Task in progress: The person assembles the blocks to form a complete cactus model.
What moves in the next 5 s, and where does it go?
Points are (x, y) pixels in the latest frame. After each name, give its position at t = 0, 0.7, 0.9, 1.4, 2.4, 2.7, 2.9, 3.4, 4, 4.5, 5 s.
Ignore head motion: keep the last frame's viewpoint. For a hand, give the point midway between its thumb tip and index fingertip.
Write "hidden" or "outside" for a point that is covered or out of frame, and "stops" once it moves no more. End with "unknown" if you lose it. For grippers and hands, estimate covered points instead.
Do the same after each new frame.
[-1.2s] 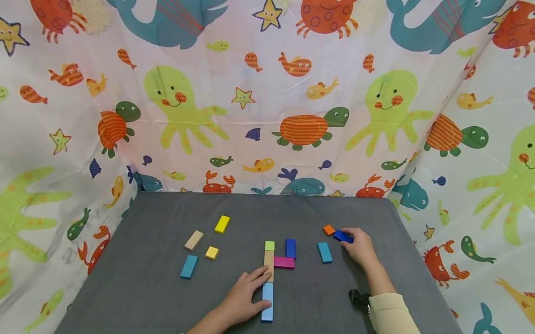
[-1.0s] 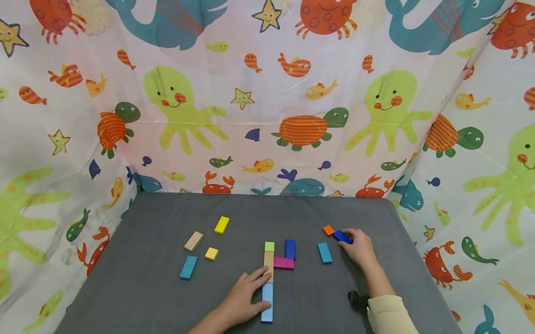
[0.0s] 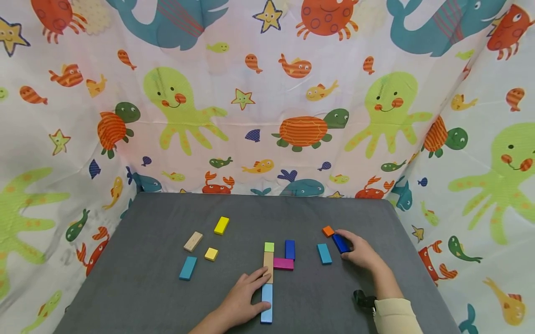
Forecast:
dark blue rectangular block: (340, 243) (342, 242) (341, 240) (332, 237) (312, 234) (308, 234) (307, 234) (303, 234) (296, 229) (292, 230) (291, 231)
right hand: (338, 241) (340, 240) (340, 238) (331, 235) (311, 233) (309, 232) (307, 232) (303, 232) (296, 227) (292, 227) (290, 229)

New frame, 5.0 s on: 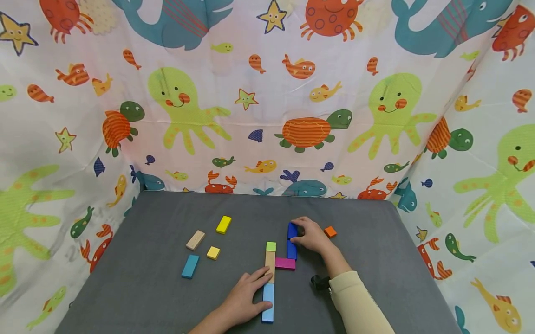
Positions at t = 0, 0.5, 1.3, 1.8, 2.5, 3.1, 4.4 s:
left hand: (277, 288) (277, 288) (277, 288) (277, 288) (267, 277) (239, 262) (201, 232)
right hand: (292, 229) (293, 229) (292, 238) (291, 246) unknown

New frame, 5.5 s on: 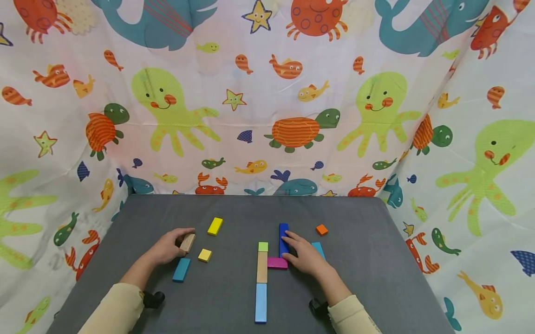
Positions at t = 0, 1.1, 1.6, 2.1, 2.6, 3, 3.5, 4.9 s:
natural wood rectangular block: (187, 242) (217, 229) (236, 231) (250, 229) (256, 227) (264, 229) (265, 235) (264, 235)
left hand: (194, 240) (223, 225) (241, 229) (255, 227) (262, 225) (270, 226) (271, 233) (267, 240)

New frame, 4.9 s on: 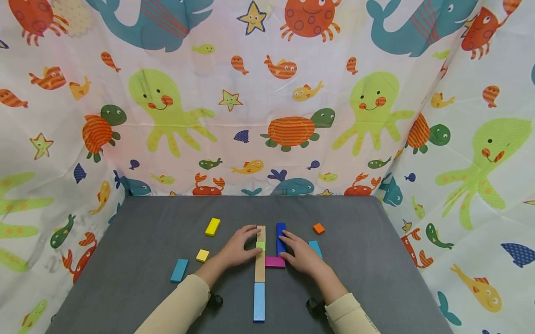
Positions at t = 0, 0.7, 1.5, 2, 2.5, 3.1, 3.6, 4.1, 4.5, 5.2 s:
teal rectangular block: (315, 248) (315, 248) (315, 248) (315, 248) (315, 248) (315, 251) (315, 250) (307, 243) (302, 240) (293, 230)
left hand: (264, 239) (267, 264) unknown

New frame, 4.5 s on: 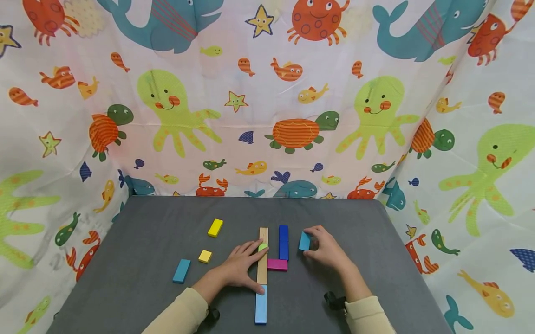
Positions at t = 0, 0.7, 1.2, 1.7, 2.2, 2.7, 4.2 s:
teal rectangular block: (304, 242) (295, 232) (291, 230) (285, 227) (279, 221) (274, 218) (263, 218)
right hand: (305, 240) (297, 231) (292, 229) (286, 226) (280, 219) (275, 216) (265, 217)

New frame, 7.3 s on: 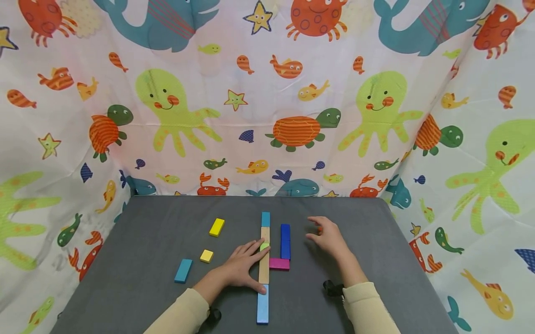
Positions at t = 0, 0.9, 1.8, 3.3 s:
small orange square block: hidden (324, 230) (318, 227) (287, 215)
right hand: (309, 226) (323, 228) (317, 227) (286, 215)

